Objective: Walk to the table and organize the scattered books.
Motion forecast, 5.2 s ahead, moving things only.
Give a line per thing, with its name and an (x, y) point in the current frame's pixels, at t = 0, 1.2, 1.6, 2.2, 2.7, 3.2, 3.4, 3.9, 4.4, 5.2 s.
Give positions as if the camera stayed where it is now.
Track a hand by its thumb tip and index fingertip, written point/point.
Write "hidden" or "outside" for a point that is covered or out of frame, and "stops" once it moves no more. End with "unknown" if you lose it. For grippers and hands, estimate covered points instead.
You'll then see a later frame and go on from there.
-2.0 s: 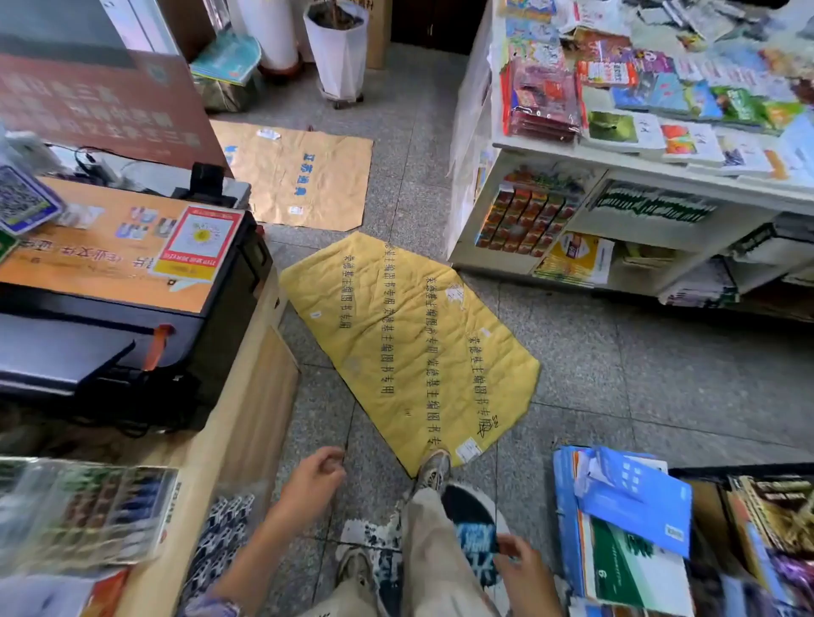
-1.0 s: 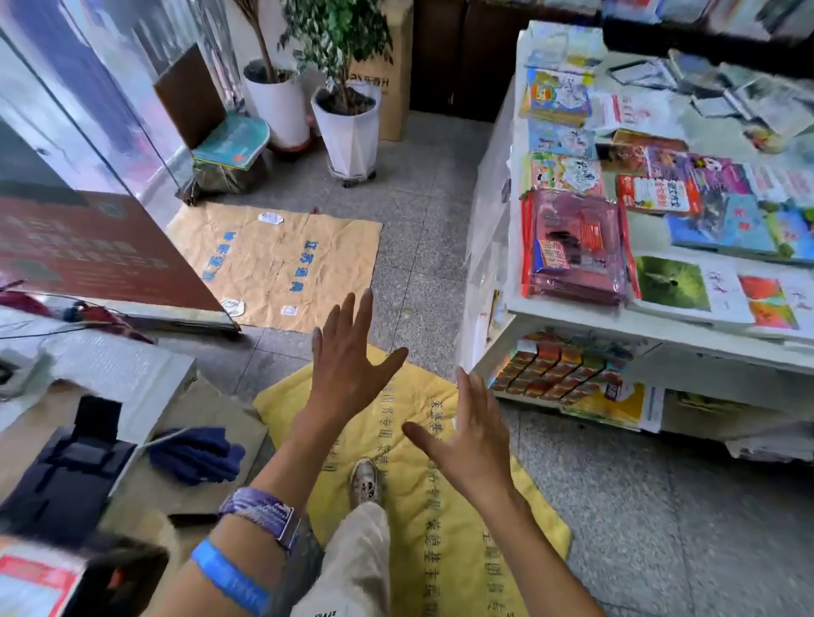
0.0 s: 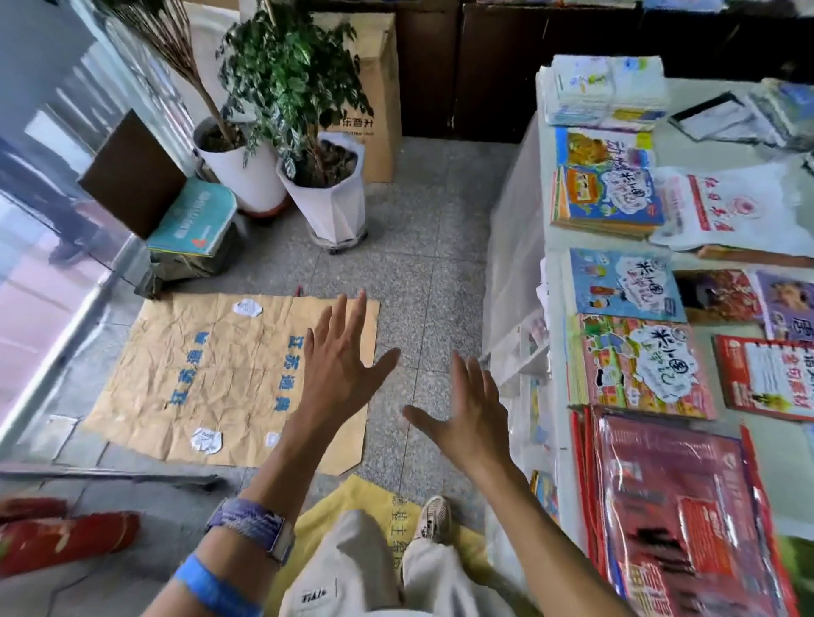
left hand: (396, 347)/(358, 290) (471, 30)/outside outside outside outside outside outside outside outside outside
right hand: (407, 406)/(458, 348) (480, 47)/(507, 59) outside/(534, 15) outside outside outside outside outside outside outside

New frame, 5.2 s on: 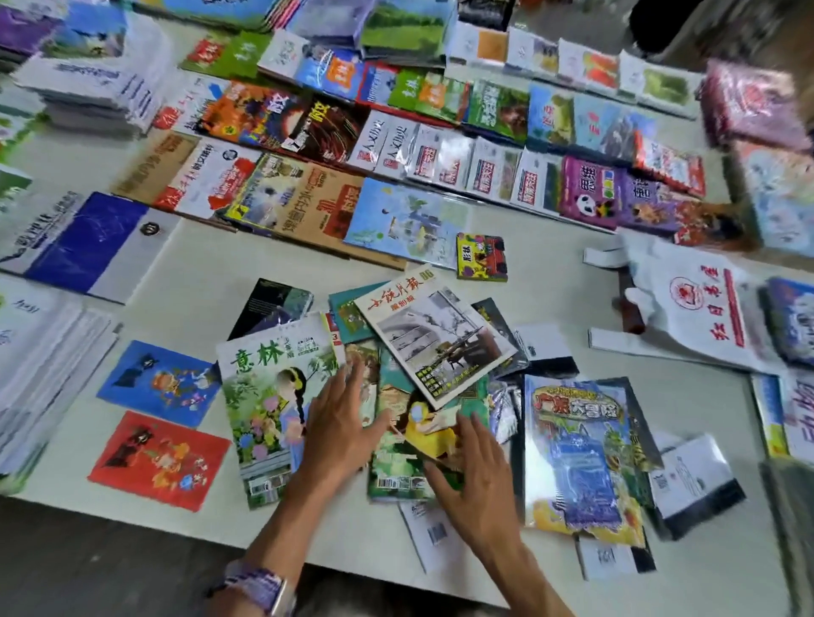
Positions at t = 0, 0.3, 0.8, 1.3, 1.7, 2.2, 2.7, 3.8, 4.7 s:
green magazine with girl in blue dress: (280, 401) (280, 401) (290, 407) (279, 421) (291, 349) (239, 364) (239, 418) (233, 428) (228, 430)
white magazine with red title: (434, 333) (434, 331) (442, 321) (338, 378) (285, 429) (312, 430) (321, 419) (299, 425) (265, 420)
green magazine with girl in yellow dress: (424, 433) (424, 433) (424, 433) (424, 433) (424, 433) (424, 433) (431, 420) (385, 377) (346, 412)
magazine with blue title and girl in plaid skirt: hidden hidden hidden hidden hidden (424, 340) (424, 340) (424, 340) (441, 412)
left hand: (389, 406)/(355, 355) (335, 451)/(319, 398) (288, 469)/(240, 450) (276, 475)/(268, 470) (255, 486)/(260, 471) (251, 471)/(257, 487) (296, 480)/(244, 469) (268, 478)/(273, 480) (304, 475)/(273, 485)
right hand: (425, 462)/(458, 414) (417, 405)/(442, 361) (451, 366)/(451, 351) (350, 452)/(337, 418) (318, 487)/(322, 449) (361, 437)/(376, 440) (436, 457)/(462, 433) (434, 402)/(431, 404) (425, 466)/(471, 455)

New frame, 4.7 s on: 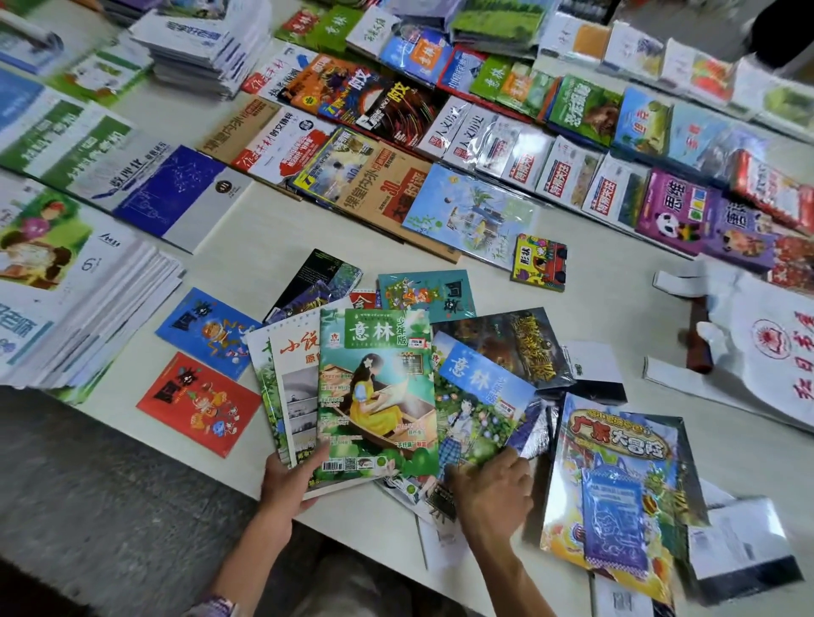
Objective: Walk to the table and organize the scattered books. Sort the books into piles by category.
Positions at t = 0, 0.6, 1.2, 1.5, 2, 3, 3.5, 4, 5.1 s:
green magazine with girl in blue dress: (265, 388) (264, 392) (261, 363) (272, 337) hidden hidden hidden hidden hidden
white magazine with red title: (299, 385) (299, 389) (282, 361) (322, 472) hidden hidden hidden hidden hidden
green magazine with girl in yellow dress: (376, 394) (373, 390) (278, 357) (275, 330) hidden hidden hidden hidden hidden
magazine with blue title and girl in plaid skirt: (471, 413) (519, 328) (348, 393) (351, 374) (400, 367) (443, 364) (592, 518) (779, 570) (783, 522)
colorful comic with blue packet: (613, 494) (613, 494) (613, 494) (613, 494) (613, 494) (613, 494) (619, 491) (625, 488) (671, 436)
left hand: (327, 446)/(297, 449) (335, 456)/(302, 450) (305, 407)/(282, 392) (320, 414)/(303, 381) (347, 391)/(333, 359) (394, 367)/(398, 300) (587, 474)/(601, 473) (616, 526)/(625, 491) (630, 441)/(619, 407)
right hand: (447, 464)/(496, 463) (531, 365)/(533, 351) (372, 426)/(383, 399) (380, 374)/(389, 363) (426, 375)/(440, 333) (471, 392)/(486, 365) (647, 559)/(641, 531) outside outside

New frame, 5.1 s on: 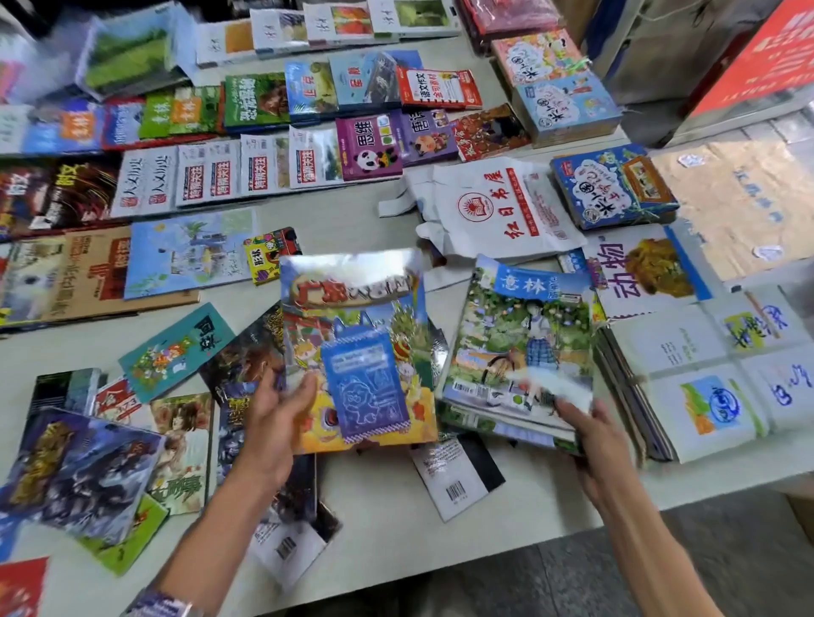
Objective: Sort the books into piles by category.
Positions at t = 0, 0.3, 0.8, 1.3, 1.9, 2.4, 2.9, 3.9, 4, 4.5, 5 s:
magazine with blue title and girl in plaid skirt: (521, 346) (490, 414) (460, 409) (376, 338) (315, 361) (296, 280) (309, 259) hidden hidden hidden hidden
colorful comic with blue packet: (357, 350) (413, 377) (395, 417) (386, 424) (328, 403) (351, 378) (365, 351) (527, 386) (535, 382) stops
manga volume 29 with white back: (525, 383) (525, 383) (525, 383) (525, 383) (525, 383) (520, 387) (469, 385) (451, 429) (451, 429) (427, 421) (445, 412)
left hand: (315, 380)/(301, 355) (372, 396)/(361, 369) (374, 444)/(339, 421) (358, 443)/(347, 449) (305, 425)/(298, 402) (328, 349)/(292, 323) (337, 328)/(328, 314) (501, 377)/(487, 365) (484, 376)/(482, 363) (343, 413)/(337, 394) (239, 477)/(211, 458)
right hand: (551, 403)/(553, 387) (472, 464)/(474, 435) (439, 433)/(458, 433) (423, 443)/(442, 415) (359, 412)/(365, 361) (519, 396)/(565, 404) (459, 400)/(492, 369) (578, 426)/(598, 411) (577, 429)/(602, 419) (430, 437)/(450, 421) (377, 410)/(395, 400)

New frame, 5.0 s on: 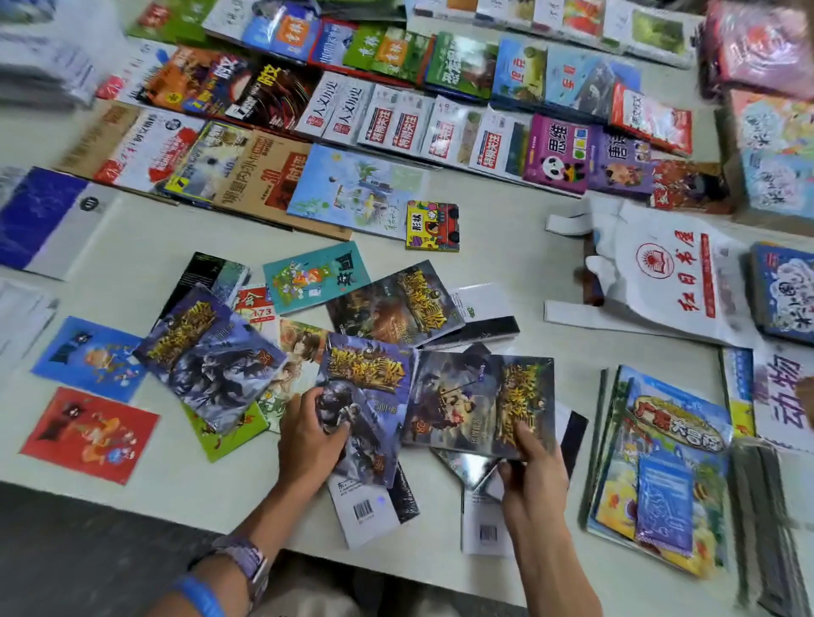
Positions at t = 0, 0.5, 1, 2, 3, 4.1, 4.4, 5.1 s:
purple fantasy book with gold title: (360, 407) (320, 395) (280, 397) (228, 479) (193, 424) (288, 346) hidden hidden
gray fantasy book with gold title: (481, 403) (375, 409) (325, 412) (240, 407) (212, 413) (300, 356) hidden hidden
dark brown fantasy book with gold title: (397, 308) (397, 308) (390, 310) (305, 380) (208, 354) (298, 406) (442, 420) (681, 467)
purple fantasy book with gold title: (210, 357) (210, 357) (210, 357) (210, 357) (168, 369) (324, 333) hidden hidden
manga volume 18 with green cover: (468, 466) (468, 466) (468, 466) (468, 466) (468, 466) (468, 466) (472, 449) (480, 416)
left hand: (345, 426)/(325, 396) (321, 391)/(322, 406) (304, 420)/(297, 403) (228, 392)/(242, 399) (187, 382)/(177, 383) (301, 395)/(279, 351) (436, 369)/(434, 350) (473, 445)/(470, 412)
right hand: (510, 429)/(523, 425) (422, 383)/(419, 392) (395, 344)/(398, 362) (345, 403)/(351, 400) (203, 355)/(255, 340) (317, 424)/(349, 375) (446, 436)/(459, 418) (695, 489)/(729, 515)

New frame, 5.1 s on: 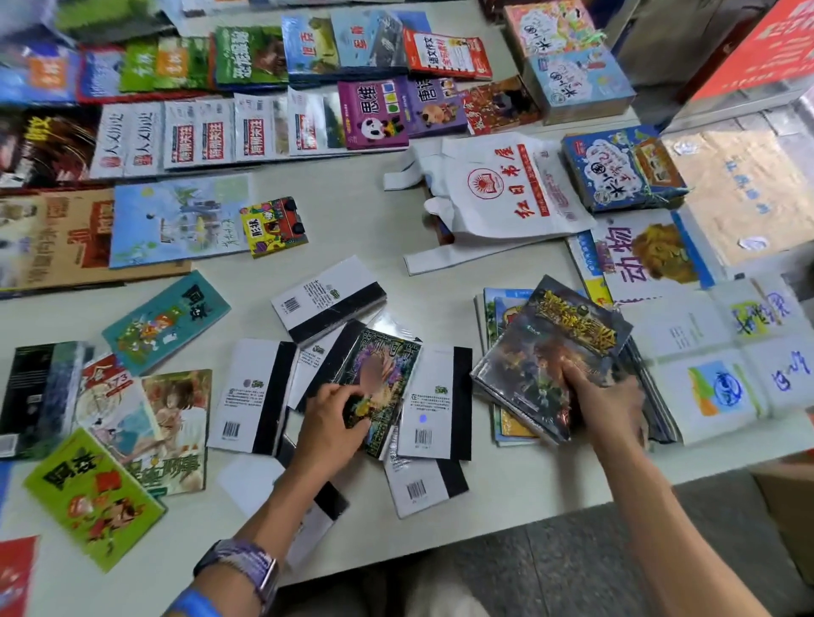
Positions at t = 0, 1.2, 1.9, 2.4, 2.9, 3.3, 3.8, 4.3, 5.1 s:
manga volume 18 with green cover: (373, 388) (321, 408) (299, 377) (291, 374) (277, 374) (281, 370) (242, 390) (196, 413) (120, 459)
manga volume 29 with white back: (435, 402) (418, 406) (312, 447) (305, 445) (293, 449) (270, 429) (238, 426) (203, 423) hidden
manga volume 30 with white back: hidden (384, 361) (407, 388) (383, 354) (340, 396) (304, 460) (295, 429) (211, 459) (180, 467)
manga with white back and black stripe: (252, 396) (252, 396) (252, 396) (252, 396) (252, 396) (252, 396) (252, 396) (252, 396) (183, 401)
left hand: (369, 418)/(359, 389) (314, 429)/(305, 403) (307, 434)/(294, 419) (296, 432)/(286, 419) (285, 428)/(277, 419) (286, 425)/(275, 413) (302, 445)/(278, 425) (228, 468)/(199, 452) (138, 449)/(127, 462)
right hand: (565, 371)/(600, 380) (420, 431)/(438, 418) (406, 440)/(413, 380) (399, 346)/(394, 340) (365, 382)/(349, 371) (298, 440)/(289, 400) (315, 444)/(333, 421) (247, 466)/(240, 419) (179, 443)/(189, 417)

